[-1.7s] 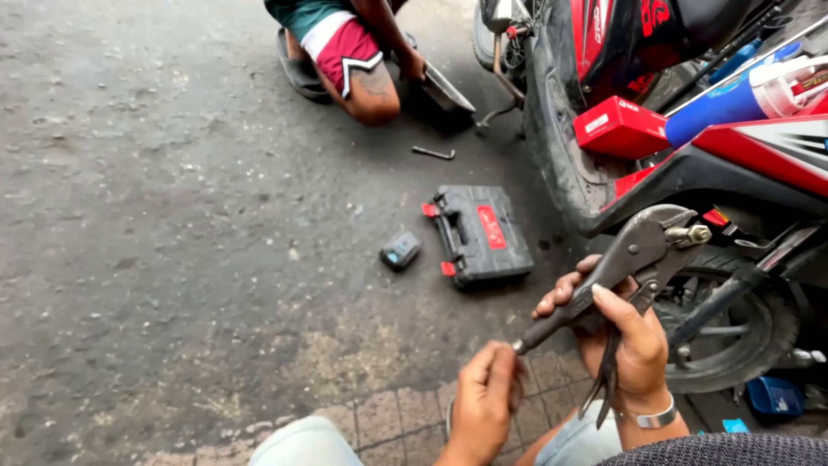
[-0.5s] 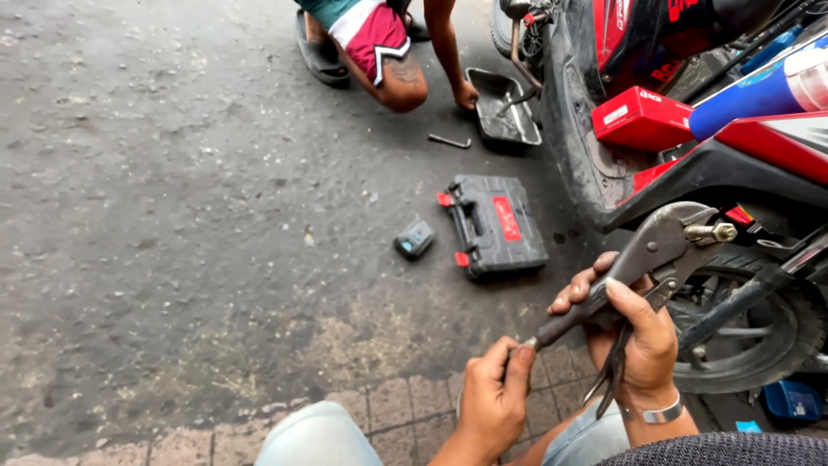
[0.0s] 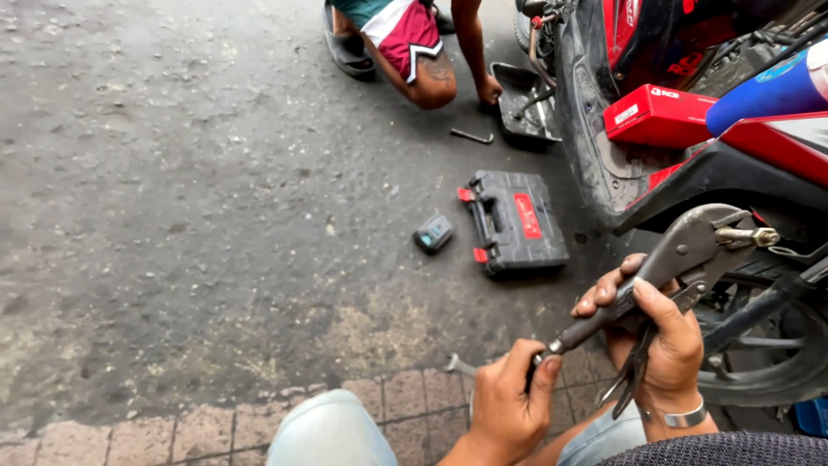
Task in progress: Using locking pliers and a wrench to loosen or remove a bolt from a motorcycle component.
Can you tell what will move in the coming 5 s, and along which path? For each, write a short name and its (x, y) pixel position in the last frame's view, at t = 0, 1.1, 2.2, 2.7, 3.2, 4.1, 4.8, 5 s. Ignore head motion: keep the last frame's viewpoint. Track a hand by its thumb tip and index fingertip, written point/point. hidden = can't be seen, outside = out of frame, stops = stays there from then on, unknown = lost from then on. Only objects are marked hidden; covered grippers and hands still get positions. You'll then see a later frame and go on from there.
locking pliers: (673, 265) (679, 268) (444, 274) (470, 278) (490, 314) (494, 327) (502, 302) (511, 300)
bolt with nut: (747, 237) (770, 243) (423, 213) (524, 250) (551, 281) (557, 294) (560, 275) (561, 269)
combination wrench: hidden hidden hidden (608, 287) (629, 302) (638, 282) (602, 303) (582, 293)
left hand: (552, 364)/(547, 359) (539, 335)/(554, 385) (489, 316)/(488, 323) (476, 334)/(465, 262) (491, 364)/(493, 301) (492, 380)/(503, 326) (499, 354)/(503, 287) (508, 350)/(509, 281)
right hand: (641, 287)/(625, 269) (650, 292)/(634, 272) (465, 395)/(462, 397) (605, 306)/(594, 301) (636, 319)/(621, 295) (619, 292)/(612, 270) (583, 294)/(578, 282) (573, 285)/(558, 270)

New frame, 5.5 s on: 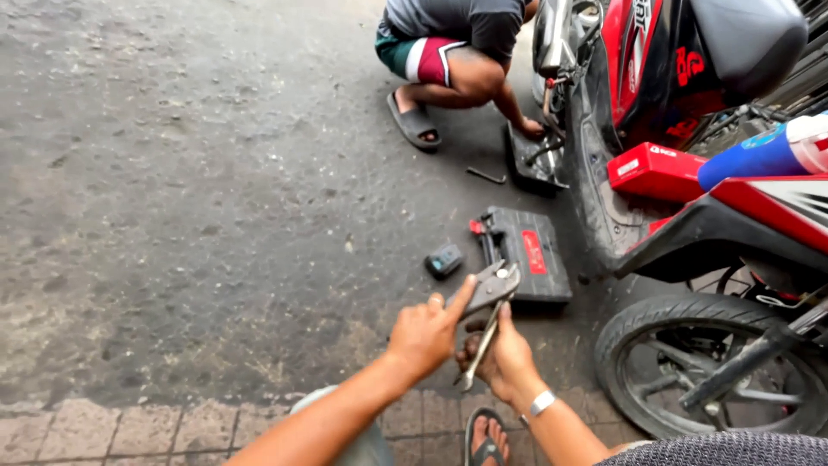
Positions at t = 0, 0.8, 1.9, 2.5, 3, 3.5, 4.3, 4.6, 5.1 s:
locking pliers: (476, 296) (416, 408) (494, 391) (499, 396) (490, 399) (486, 356) (464, 350) (464, 347) (431, 329)
bolt with nut: (503, 274) (484, 421) (558, 354) (541, 358) (538, 358) (501, 312) (464, 301) (467, 300) (415, 289)
combination wrench: (483, 347) (536, 411) (584, 387) (554, 388) (549, 381) (570, 383) (510, 414) (515, 412) (498, 454)
left hand: (455, 332)/(471, 277) (373, 414)/(431, 391) (495, 437)/(490, 427) (513, 430)/(516, 406) (503, 432)/(505, 426) (505, 384)/(510, 368) (498, 367)/(495, 371) (498, 368)/(500, 369) (470, 332)/(471, 327)
right hand: (506, 304)/(470, 327) (534, 428)/(556, 440) (555, 361)/(564, 355) (536, 368)/(553, 370) (534, 366)/(548, 365) (535, 376)/(539, 366) (464, 422)/(463, 396) (478, 422)/(477, 440) (461, 447)/(463, 426)

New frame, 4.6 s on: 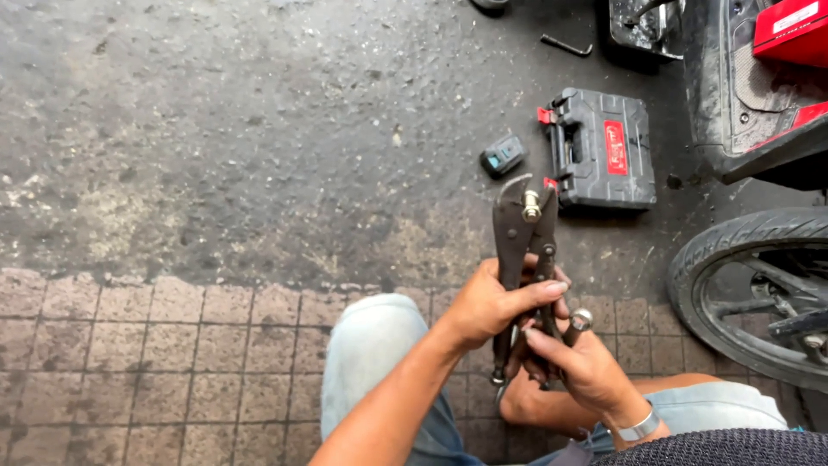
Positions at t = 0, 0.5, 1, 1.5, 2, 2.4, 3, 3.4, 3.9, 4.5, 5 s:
locking pliers: (523, 259) (486, 235) (486, 235) (496, 238) (501, 238) (504, 236) (505, 243) (491, 239) (482, 230) (526, 241) (547, 264)
bolt with nut: (532, 206) (468, 190) (472, 197) (496, 209) (521, 216) (527, 218) (530, 224) (490, 200) (469, 185) (570, 218) (603, 247)
combination wrench: (574, 330) (548, 362) (543, 358) (596, 342) (549, 283) (549, 280) (549, 285) (603, 341) (607, 362) (649, 273) (671, 273)
left hand: (561, 288)/(564, 288) (532, 243)/(534, 237) (534, 247)/(539, 236) (541, 247)/(546, 235) (552, 263)/(553, 251) (544, 252)/(540, 279) (549, 267)/(547, 275) (540, 258)/(535, 281) (526, 230)/(516, 248) (556, 261)/(527, 282) (569, 290)/(530, 306)
right hand: (530, 335)/(527, 351) (509, 352)/(514, 332) (535, 335)/(502, 359) (531, 303)/(568, 265) (519, 233)/(529, 217) (523, 224)/(525, 220) (524, 230)/(528, 226) (578, 320)/(564, 305) (501, 332)/(548, 309) (636, 294)/(611, 271) (658, 292)/(635, 264)

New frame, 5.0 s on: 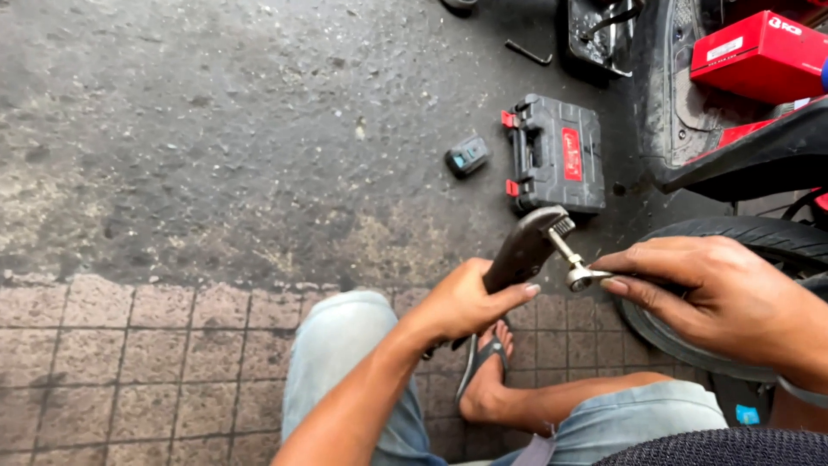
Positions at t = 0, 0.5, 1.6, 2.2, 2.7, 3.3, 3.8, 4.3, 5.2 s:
locking pliers: (512, 265) (515, 273) (518, 260) (516, 246) (463, 253) (484, 339) (468, 368) (518, 271) (475, 326)
bolt with nut: (565, 250) (569, 265) (566, 250) (568, 240) (507, 268) (527, 386) (527, 380) (576, 272) (538, 340)
combination wrench: (627, 276) (625, 273) (577, 284) (544, 276) (509, 339) (581, 411) (632, 395) (552, 330) (585, 367)
left hand: (532, 292)/(495, 307) (533, 299)/(502, 314) (539, 274)/(515, 292) (511, 265)/(502, 246) (448, 238)/(442, 236) (449, 339)/(449, 318) (468, 403)/(442, 398) (512, 294)/(520, 267) (484, 357)/(462, 359)
right hand: (617, 294)/(595, 267) (611, 289)/(595, 267) (583, 275)/(566, 296) (558, 281)/(516, 299) (513, 321)/(515, 381) (603, 454)/(551, 412) (637, 412)/(705, 401) (576, 331)/(527, 358) (604, 384)/(584, 372)

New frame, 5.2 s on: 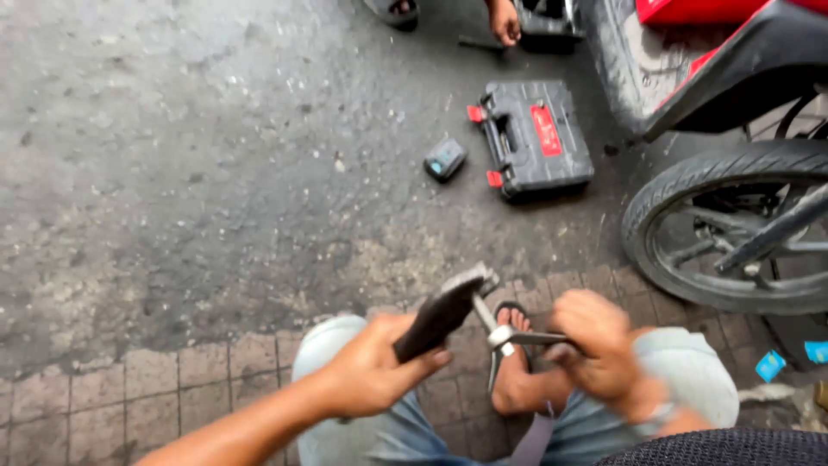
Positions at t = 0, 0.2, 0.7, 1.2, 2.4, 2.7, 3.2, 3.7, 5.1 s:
locking pliers: (432, 324) (477, 254) (414, 300) (448, 254) (430, 415) (433, 356) (460, 330) (463, 329) (447, 341)
bolt with nut: (492, 324) (532, 234) (451, 314) (498, 235) (491, 402) (485, 330) (500, 299) (503, 301) (492, 327)
combination wrench: (543, 339) (524, 291) (512, 333) (495, 286) (552, 348) (549, 337) (543, 332) (527, 345) hidden
left hand: (444, 349)/(426, 355) (488, 275)/(476, 284) (378, 313)/(378, 297) (449, 280)/(445, 268) (437, 458)/outside (449, 386)/(436, 392) (476, 352)/(479, 352) (473, 346)/(480, 337) (436, 369)/(426, 360)
right hand: (553, 352)/(551, 344) (524, 307)/(488, 324) (537, 353)/(581, 357) (491, 324)/(486, 314) (557, 368)/(580, 289) (540, 350)/(563, 334) (535, 352)/(549, 364) (504, 381)/(505, 380) unknown

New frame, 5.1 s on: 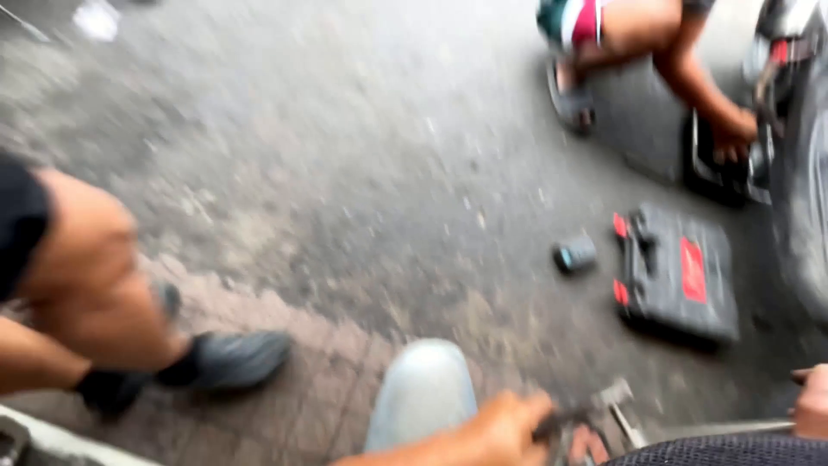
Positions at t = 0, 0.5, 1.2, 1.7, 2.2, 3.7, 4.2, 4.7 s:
locking pliers: (572, 414) (568, 282) (573, 356) (579, 288) (611, 420) (543, 312) outside (604, 387)
bolt with nut: (626, 423) (624, 280) (629, 364) (640, 284) (675, 428) (575, 300) outside (676, 362)
combination wrench: hidden hidden (726, 390) (621, 374) outside (635, 389) outside hidden
left hand: (551, 434)/(542, 421) (540, 318)/(536, 292) (548, 382)/(552, 364) (555, 327)/(554, 300) (584, 445)/(586, 433) (569, 342)/(557, 316) outside (612, 419)/(600, 420)

